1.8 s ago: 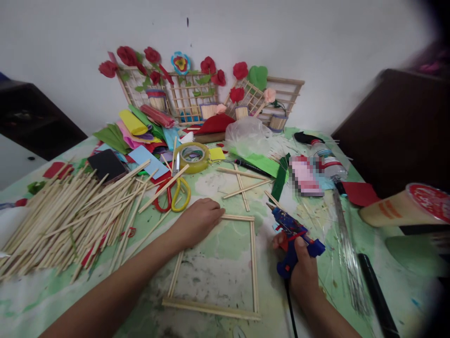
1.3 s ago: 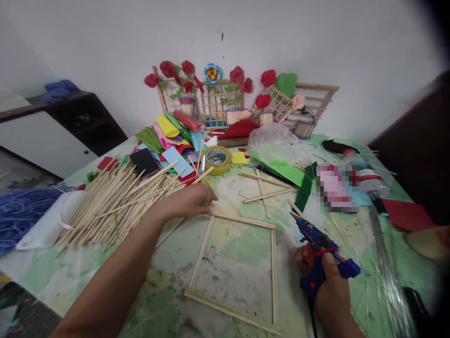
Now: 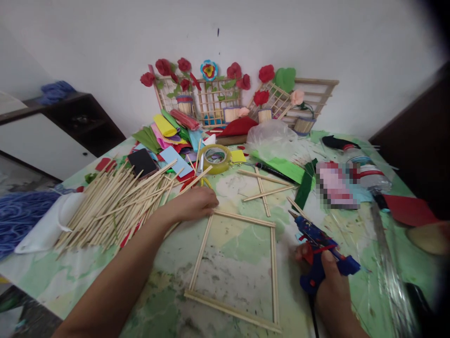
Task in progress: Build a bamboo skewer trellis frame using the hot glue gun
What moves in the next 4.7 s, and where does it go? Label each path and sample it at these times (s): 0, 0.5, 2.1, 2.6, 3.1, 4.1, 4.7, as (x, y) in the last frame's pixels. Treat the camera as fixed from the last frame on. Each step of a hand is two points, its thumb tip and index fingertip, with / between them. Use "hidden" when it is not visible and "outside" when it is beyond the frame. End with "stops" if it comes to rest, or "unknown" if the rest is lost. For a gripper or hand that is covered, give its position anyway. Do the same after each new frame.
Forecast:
blue hot glue gun: (321, 251) (321, 247) (314, 247) (313, 249) (309, 244) (309, 248) (308, 250)
left hand: (216, 212)/(215, 211) (246, 228)/(250, 207) unknown
right hand: (322, 249)/(307, 255) (324, 250)/(306, 256) (317, 250)/(299, 258) (314, 248)/(296, 258) (309, 248)/(294, 261) (308, 248)/(292, 258) (307, 251)/(290, 259)

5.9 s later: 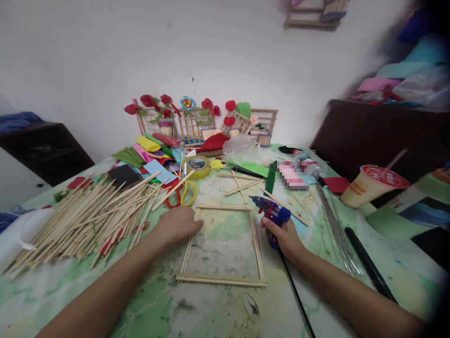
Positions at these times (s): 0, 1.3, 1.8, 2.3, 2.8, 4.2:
blue hot glue gun: (273, 212) (271, 212) (271, 213) (286, 229) (283, 231) (228, 236)
left hand: (202, 219)/(189, 226) (202, 209)/(196, 212) (198, 208)/(190, 217) (246, 285)/(235, 277) (248, 289)/(234, 287) (194, 209)/(195, 214)
right hand: (262, 217)/(264, 224) (262, 219)/(263, 226) (262, 219)/(263, 227) (278, 234)/(276, 243) (276, 237)/(277, 247) (223, 244)/(226, 242)

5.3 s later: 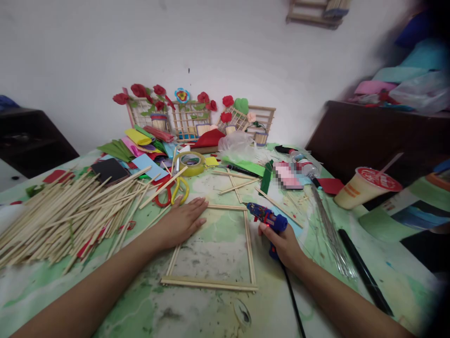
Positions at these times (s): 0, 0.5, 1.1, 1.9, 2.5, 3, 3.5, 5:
left hand: (205, 219)/(209, 204) (203, 215)/(209, 203) (203, 215)/(208, 206) (204, 218)/(208, 206) (204, 219)/(207, 207) (204, 219)/(207, 207) (204, 218)/(207, 207) (195, 204)/(194, 199)
right hand: (261, 223)/(263, 235) (264, 224)/(267, 239) (259, 229)/(263, 238) (257, 226)/(267, 239) (257, 226)/(258, 234) (260, 225)/(261, 232) (264, 224)/(273, 237) (262, 225)/(270, 238)

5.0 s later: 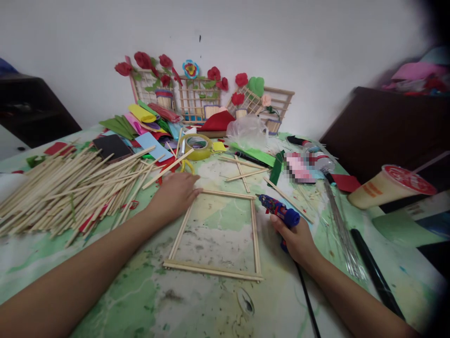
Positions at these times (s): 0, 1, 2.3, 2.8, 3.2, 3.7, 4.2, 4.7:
left hand: (202, 190)/(200, 183) (197, 201)/(186, 210) (212, 202)/(214, 189) (197, 186)/(199, 184) (189, 185)/(196, 182) (194, 186)/(196, 183) (208, 201)/(216, 190) (212, 203)/(218, 193)
right hand: (272, 217)/(279, 231) (272, 217)/(278, 230) (271, 216)/(277, 229) (272, 216)/(277, 230) (272, 216)/(277, 230) (271, 217)/(276, 229) (271, 216)/(270, 224) (271, 216)/(273, 225)

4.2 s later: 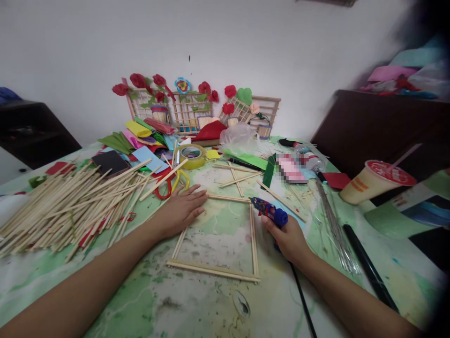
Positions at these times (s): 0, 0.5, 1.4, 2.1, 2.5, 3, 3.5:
left hand: (202, 208)/(210, 196) (205, 209)/(212, 200) (201, 205)/(204, 208) (195, 197)/(198, 199) stops
right hand: (262, 218)/(263, 226) (262, 218)/(265, 227) (263, 217)/(270, 232) (264, 218)/(269, 230) (263, 218)/(269, 231) (263, 218)/(270, 231) (265, 218)/(271, 222)

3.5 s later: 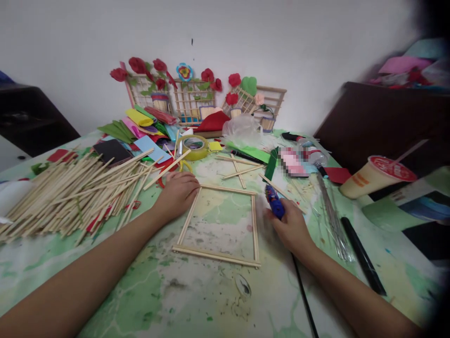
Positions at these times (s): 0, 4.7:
blue hot glue gun: (274, 202) (294, 232)
left hand: (200, 190)/(201, 190) (166, 151)/(157, 159)
right hand: (266, 209)/(272, 213) (283, 165)/(281, 151)

